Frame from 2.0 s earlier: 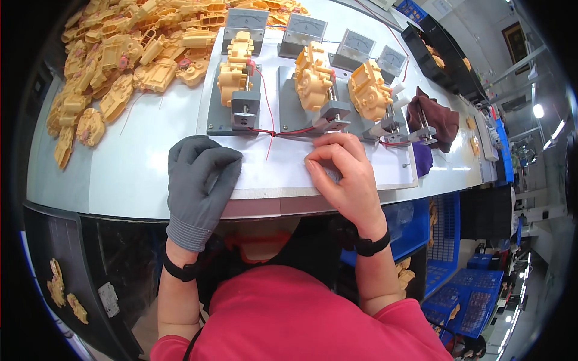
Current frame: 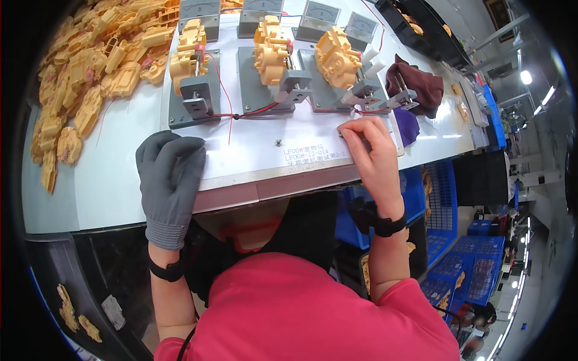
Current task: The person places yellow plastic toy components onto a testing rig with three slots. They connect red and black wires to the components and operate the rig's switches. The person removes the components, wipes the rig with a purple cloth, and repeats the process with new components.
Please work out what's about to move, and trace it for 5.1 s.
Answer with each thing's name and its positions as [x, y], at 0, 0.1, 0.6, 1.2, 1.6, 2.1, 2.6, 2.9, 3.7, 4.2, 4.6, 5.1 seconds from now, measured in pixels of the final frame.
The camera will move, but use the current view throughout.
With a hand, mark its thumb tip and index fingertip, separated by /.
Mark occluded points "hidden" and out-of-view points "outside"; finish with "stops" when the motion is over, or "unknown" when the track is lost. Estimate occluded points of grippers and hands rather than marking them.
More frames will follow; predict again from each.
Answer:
left hand: [197, 158]/[194, 146] [198, 158]/[195, 147] [198, 158]/[194, 147] [200, 158]/[195, 149] [196, 159]/[194, 150] [195, 159]/[193, 149] [192, 160]/[188, 151] [184, 168]/[179, 160] [179, 170]/[177, 162] [210, 166]/[204, 158] [212, 165]/[208, 157] [180, 96]/[170, 78]
right hand: [349, 134]/[347, 130] [349, 134]/[348, 130] [347, 134]/[347, 131] [346, 134]/[347, 131] [351, 134]/[348, 130] [353, 134]/[349, 130] [333, 137]/[334, 124] [262, 157]/[267, 139] [265, 153]/[273, 142] [316, 146]/[308, 153] [320, 141]/[309, 147] [218, 138]/[222, 91]

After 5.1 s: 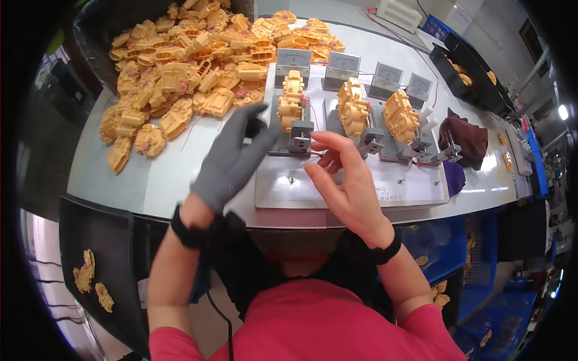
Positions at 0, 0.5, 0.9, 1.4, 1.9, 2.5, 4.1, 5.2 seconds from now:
yellow plastic gearbox: [291, 99] [123, 194] [87, 229] hidden hidden hidden hidden hidden
purple cloth: [454, 178] [454, 178] [454, 178] [454, 178] [454, 178] [454, 178] [449, 190] [474, 196]
left hand: [280, 132]/[267, 114] [303, 74]/[283, 59] [75, 228]/[75, 222] [134, 167]/[124, 142] [245, 169]/[236, 144] [235, 167]/[223, 147] [246, 166]/[244, 143] [249, 164]/[249, 142]
right hand: [307, 171]/[315, 136] [302, 166]/[302, 143] [281, 182]/[287, 140] [355, 182]/[359, 172] [343, 185]/[350, 182] [351, 194]/[355, 191] [447, 202]/[448, 190] [491, 181]/[481, 182]

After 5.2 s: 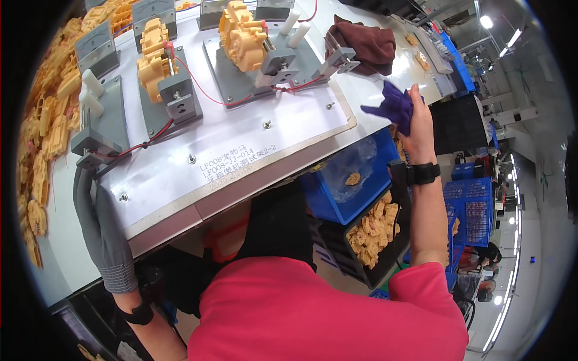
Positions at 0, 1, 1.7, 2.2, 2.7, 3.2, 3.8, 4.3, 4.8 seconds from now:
purple cloth: [394, 107] [362, 91] [361, 96] stops
left hand: [95, 192]/[89, 164] [99, 191]/[93, 161] [98, 201]/[93, 179] [97, 227]/[82, 202] [90, 223]/[82, 203] [95, 221]/[85, 201] [103, 218]/[91, 195] [91, 202]/[82, 181] [95, 203]/[87, 176]
right hand: [413, 86]/[399, 89] [364, 105]/[367, 110] [201, 169]/[199, 158] [205, 182]/[196, 163] [205, 186]/[195, 167] [210, 187]/[198, 172] [205, 179]/[201, 164] [191, 175]/[200, 163] [188, 170]/[202, 166]

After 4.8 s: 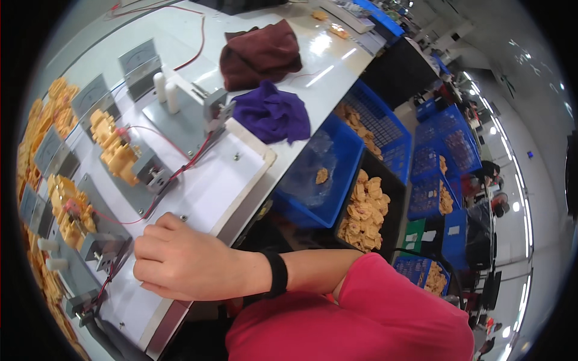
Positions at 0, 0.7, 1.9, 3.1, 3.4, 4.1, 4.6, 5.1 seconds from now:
right hand: [150, 280]/[157, 275] [149, 278]/[152, 270] [158, 268]/[148, 255] [137, 287]/[114, 258] [137, 279]/[114, 248] [191, 208]/[193, 203] [195, 208]/[196, 200] [226, 178]/[220, 177]

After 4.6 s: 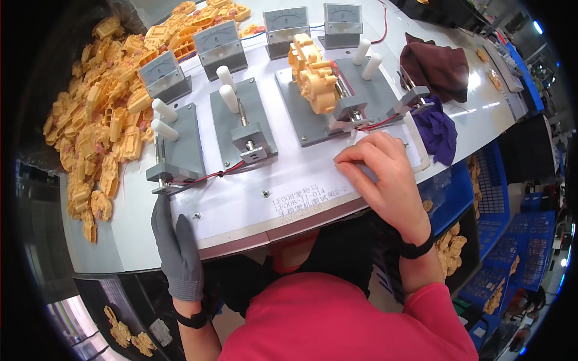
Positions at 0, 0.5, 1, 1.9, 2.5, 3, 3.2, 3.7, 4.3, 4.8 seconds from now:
left hand: [181, 220]/[166, 193] [202, 218]/[173, 189] [202, 214]/[174, 186] unknown
right hand: [345, 167]/[350, 162] [378, 159]/[374, 155] [372, 161]/[370, 155] stops

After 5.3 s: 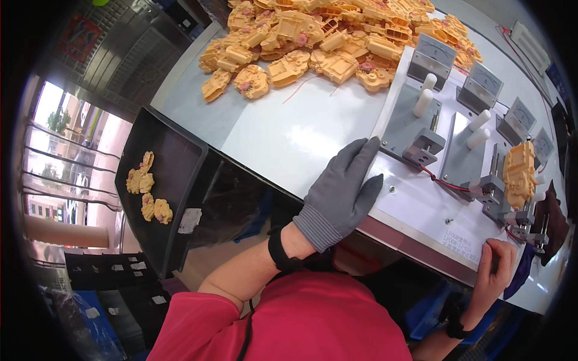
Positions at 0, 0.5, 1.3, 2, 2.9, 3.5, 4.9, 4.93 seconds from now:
left hand: [373, 181]/[373, 140] [356, 172]/[360, 137] [342, 163]/[345, 133] [335, 151]/[335, 123] [343, 148]/[347, 121] [323, 170]/[323, 150] [338, 160]/[342, 133] [341, 160]/[344, 132]
right hand: [488, 249]/[492, 246] [478, 247]/[485, 244] [479, 245]/[484, 244] [483, 245]/[491, 243] [501, 259]/[519, 253] [467, 264]/[478, 254] [474, 248]/[482, 245] [475, 247]/[482, 245]

